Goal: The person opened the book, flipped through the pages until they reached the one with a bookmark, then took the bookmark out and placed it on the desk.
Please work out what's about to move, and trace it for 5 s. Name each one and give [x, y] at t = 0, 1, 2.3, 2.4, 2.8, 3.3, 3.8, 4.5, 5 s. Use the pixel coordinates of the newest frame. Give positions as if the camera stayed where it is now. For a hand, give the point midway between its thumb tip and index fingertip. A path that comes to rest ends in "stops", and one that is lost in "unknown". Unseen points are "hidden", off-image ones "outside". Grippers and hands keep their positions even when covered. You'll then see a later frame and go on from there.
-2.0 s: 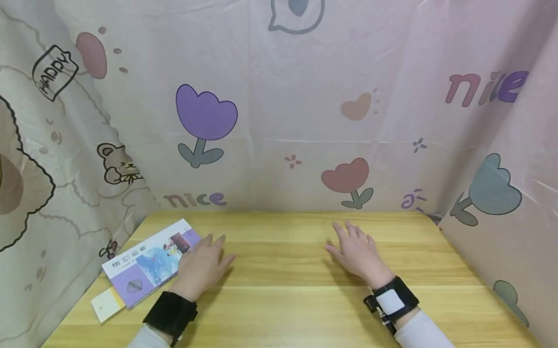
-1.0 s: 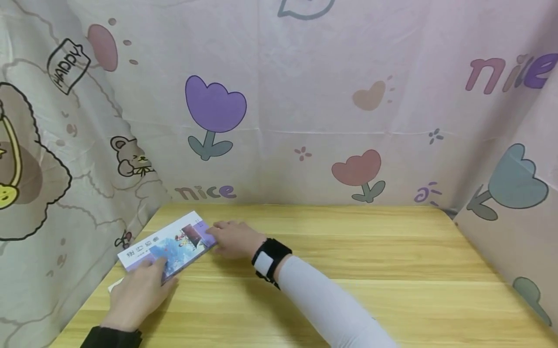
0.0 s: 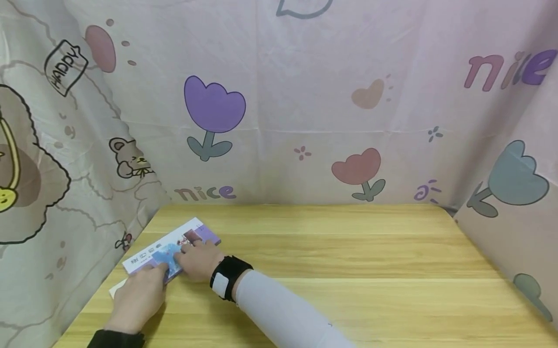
purple and white paperback book: [171, 253] [222, 249] [309, 274] [311, 274] [313, 274] [314, 273] [316, 273] [321, 274] [324, 274]
left hand: [155, 279] [198, 274] [285, 267] [287, 268] [285, 273] [284, 288] [289, 277] [296, 288] [301, 292]
right hand: [170, 266] [223, 265] [300, 298] [301, 300] [326, 275] [331, 277] [338, 280] [344, 280] [343, 274]

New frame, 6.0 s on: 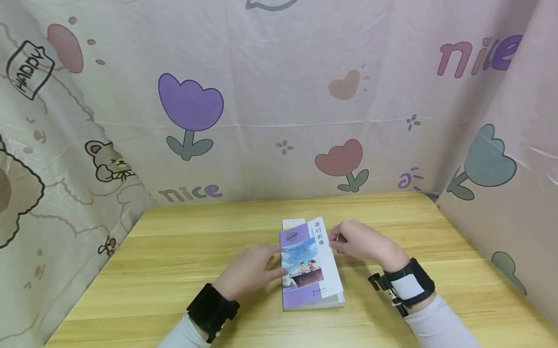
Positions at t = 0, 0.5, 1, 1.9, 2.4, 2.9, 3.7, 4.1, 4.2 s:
purple and white paperback book: [310, 264] [309, 265] [306, 265] [301, 265] [295, 264] stops
left hand: [280, 265] [282, 251] [277, 238] [267, 226] [261, 236] [263, 246] [268, 257] [265, 259] [265, 261]
right hand: [327, 250] [310, 240] [296, 246] [282, 256] [277, 267] [281, 269] [323, 256] stops

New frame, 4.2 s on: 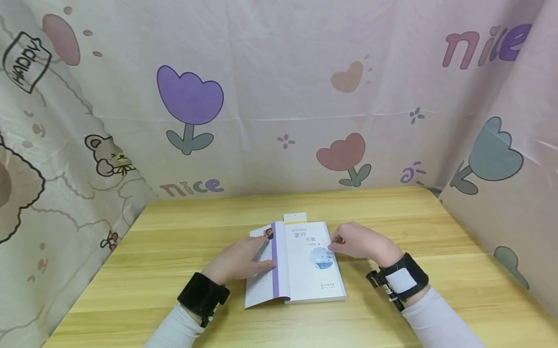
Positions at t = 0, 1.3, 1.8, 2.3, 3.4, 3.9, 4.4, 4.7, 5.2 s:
right hand: [325, 254] [325, 245] [326, 245] [331, 243] [326, 235] [325, 235] [324, 231] stops

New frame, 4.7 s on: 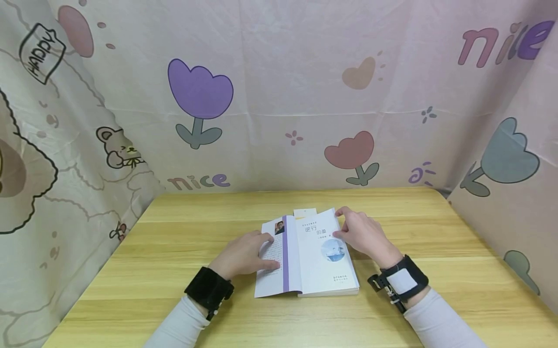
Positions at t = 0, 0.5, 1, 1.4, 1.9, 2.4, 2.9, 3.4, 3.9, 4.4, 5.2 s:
left hand: [270, 257] [271, 257] [271, 257] [270, 256] [271, 256] [274, 254] [275, 255] [274, 255] [274, 254] [272, 254] [263, 232]
right hand: [331, 227] [332, 228] [333, 237] [334, 236] [332, 234] [336, 231] [337, 222] [327, 222] [314, 234] [305, 241] [296, 249]

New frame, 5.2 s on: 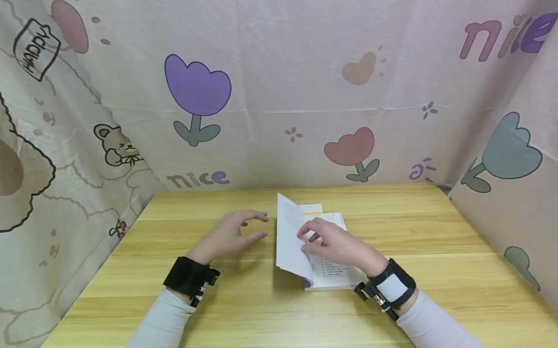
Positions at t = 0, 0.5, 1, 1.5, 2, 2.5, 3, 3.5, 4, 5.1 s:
left hand: [262, 230] [272, 237] [274, 247] [274, 255] [274, 256] [274, 257] [273, 256] [273, 256] [276, 254] [276, 250]
right hand: [295, 246] [290, 253] [290, 260] [296, 259] [318, 251] [343, 252] [334, 237] [338, 231] [343, 229] [338, 222]

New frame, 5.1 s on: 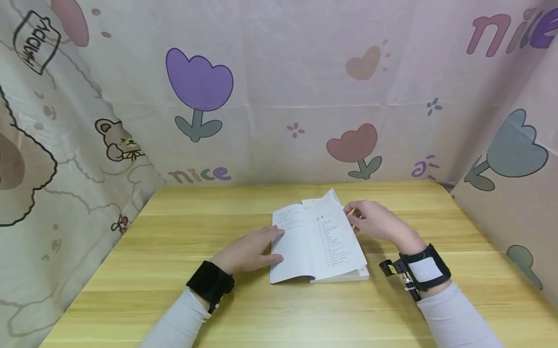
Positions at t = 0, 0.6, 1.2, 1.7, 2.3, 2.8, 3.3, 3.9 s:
left hand: [277, 247] [275, 246] [273, 245] [271, 242] [268, 232] [271, 223] [278, 240] [277, 244]
right hand: [340, 219] [334, 221] [320, 227] [310, 234] [301, 242] [296, 246] [296, 251] [294, 254]

